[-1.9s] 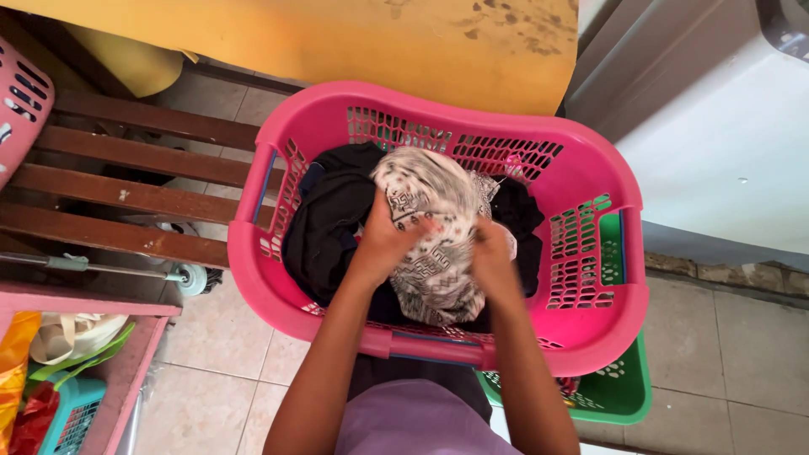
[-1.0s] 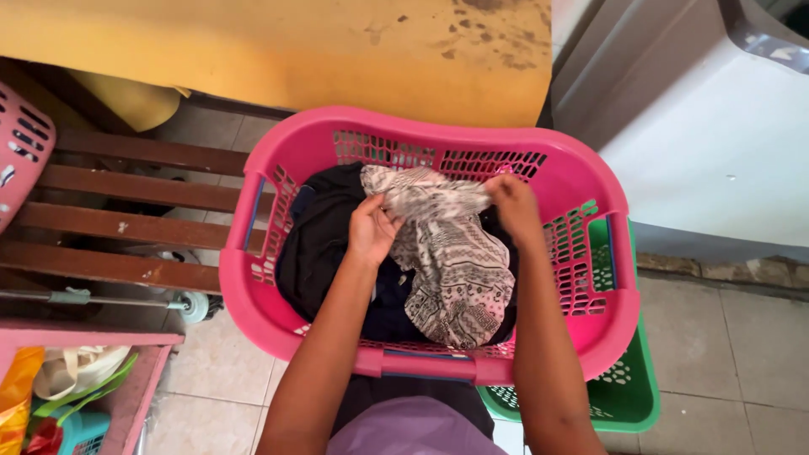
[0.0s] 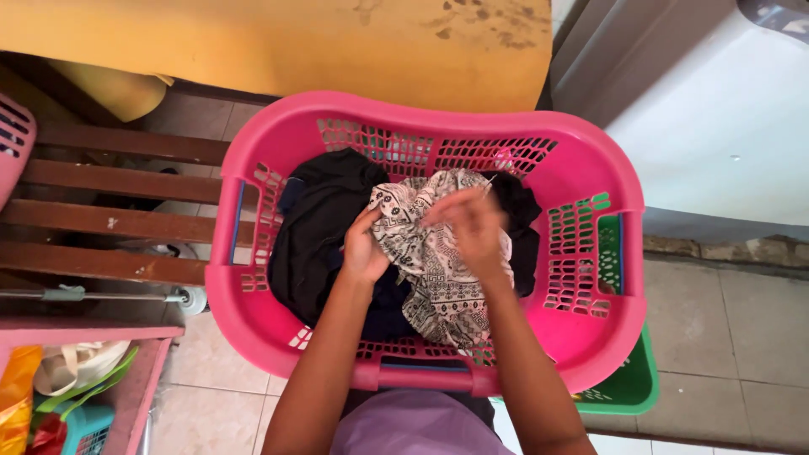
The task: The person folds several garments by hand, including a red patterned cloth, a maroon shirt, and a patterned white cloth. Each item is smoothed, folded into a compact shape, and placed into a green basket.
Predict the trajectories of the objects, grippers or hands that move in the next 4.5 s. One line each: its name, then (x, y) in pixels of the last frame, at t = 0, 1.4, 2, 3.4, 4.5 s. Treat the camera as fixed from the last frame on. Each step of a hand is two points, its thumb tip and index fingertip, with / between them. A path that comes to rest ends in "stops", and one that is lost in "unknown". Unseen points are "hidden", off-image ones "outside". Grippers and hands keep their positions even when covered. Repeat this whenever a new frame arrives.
white cloth with black pattern: (440, 253) (415, 226) (412, 219) (562, 200) (474, 248)
left hand: (385, 211)/(397, 195) (455, 216)/(434, 193) (356, 172)/(377, 159) (411, 189)/(414, 165) (405, 170)/(422, 154)
right hand: (449, 210)/(447, 202) (460, 179)/(460, 185) (474, 183)/(472, 185) outside/(801, 113) (539, 198)/(608, 116)

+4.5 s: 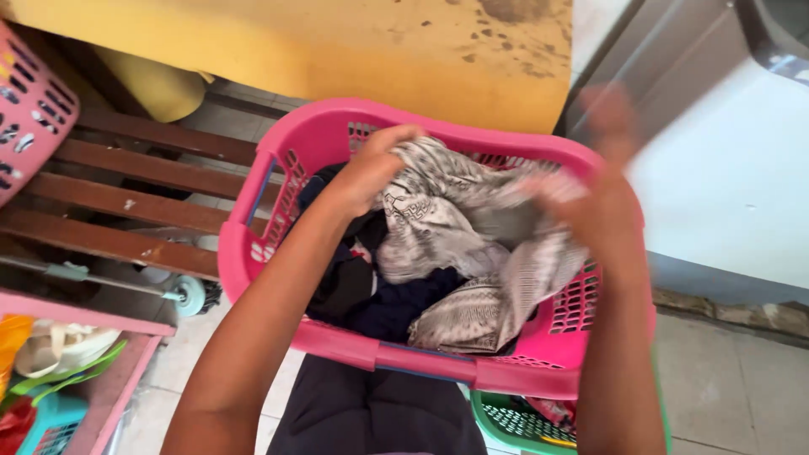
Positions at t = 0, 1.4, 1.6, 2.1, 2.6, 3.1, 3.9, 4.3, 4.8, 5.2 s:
white cloth with black pattern: (468, 234) (452, 243) (475, 229) (464, 218) (445, 252) (452, 249) (486, 241) (474, 249) (438, 256) (475, 242)
left hand: (414, 160)/(430, 148) (407, 180)/(426, 154) (452, 227)/(439, 169) (431, 172)/(405, 143) (392, 188)/(408, 174) (428, 214)/(434, 194) (434, 198)/(420, 184) (434, 224)/(434, 219) (371, 174)/(398, 178) (442, 238)/(433, 208)
right hand: (529, 188)/(591, 118) (448, 208)/(443, 202) (558, 133)/(557, 134) (556, 147)/(556, 149) (444, 218)/(457, 184) (486, 191)/(498, 177) (570, 192)/(560, 170) (546, 176)/(546, 174) (422, 253)/(409, 229) (596, 190)/(590, 182)

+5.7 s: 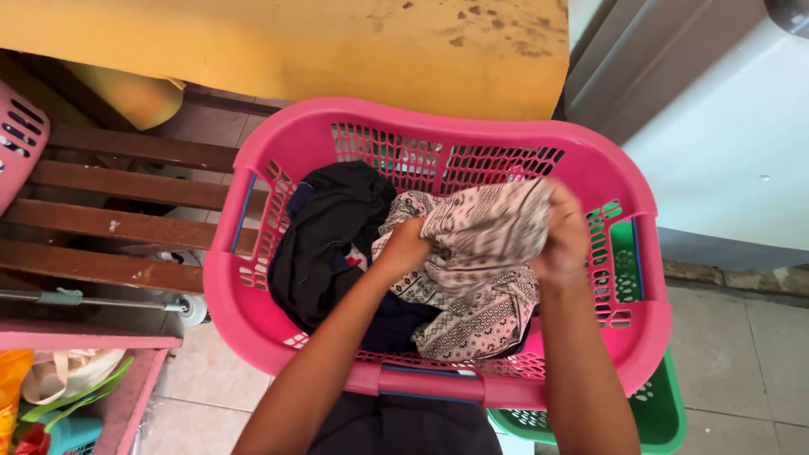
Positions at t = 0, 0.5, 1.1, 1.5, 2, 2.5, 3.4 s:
white cloth with black pattern: (474, 259) (459, 266) (461, 250) (570, 244) (428, 215) (428, 96) (440, 244)
left hand: (438, 241)/(440, 226) (414, 205)/(420, 185) (460, 190)/(460, 156) (437, 252)/(443, 232) (417, 145)/(391, 66) (401, 191)/(345, 141) (409, 208)/(422, 188)
right hand: (535, 206)/(520, 189) (457, 227)/(460, 213) (500, 208)/(510, 197) unknown

